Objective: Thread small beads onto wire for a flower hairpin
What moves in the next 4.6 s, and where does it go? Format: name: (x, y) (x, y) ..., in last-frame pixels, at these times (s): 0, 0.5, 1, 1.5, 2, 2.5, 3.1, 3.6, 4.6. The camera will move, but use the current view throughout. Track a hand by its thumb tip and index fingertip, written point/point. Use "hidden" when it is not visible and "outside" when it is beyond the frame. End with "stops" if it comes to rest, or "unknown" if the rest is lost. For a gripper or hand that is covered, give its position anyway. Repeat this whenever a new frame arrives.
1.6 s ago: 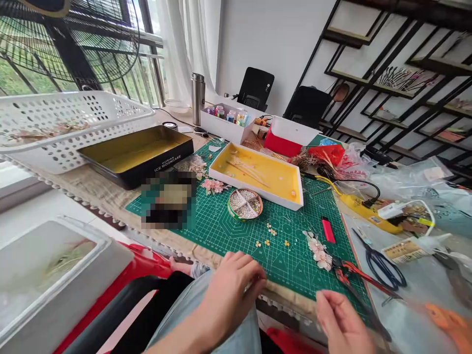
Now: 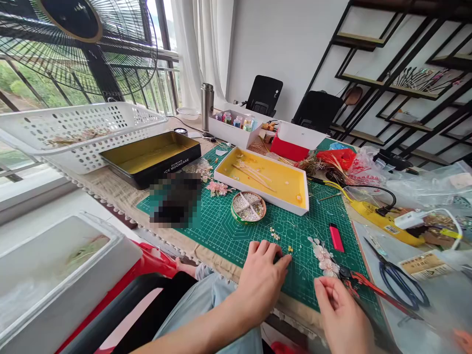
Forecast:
red-handled pliers: (360, 286) (360, 286) (360, 286) (360, 286) (360, 286) (360, 286) (360, 286) (360, 286) outside
thin wire with small beads: hidden hidden hidden hidden (298, 312) (287, 327) (285, 326) (288, 333) hidden
left hand: (287, 265)/(290, 262) (286, 265)/(290, 262) (286, 266)/(292, 255) (294, 272)/(302, 267) (294, 304)/(310, 285) (288, 317)/(303, 296) (280, 318)/(295, 296) (278, 322)/(277, 323) unknown
right hand: (316, 281)/(316, 286) (312, 279)/(312, 284) (308, 279)/(309, 285) (299, 272)/(300, 279) (306, 298)/(301, 298) (303, 319)/(296, 322) (299, 322)/(291, 322) (315, 353)/(299, 339) outside

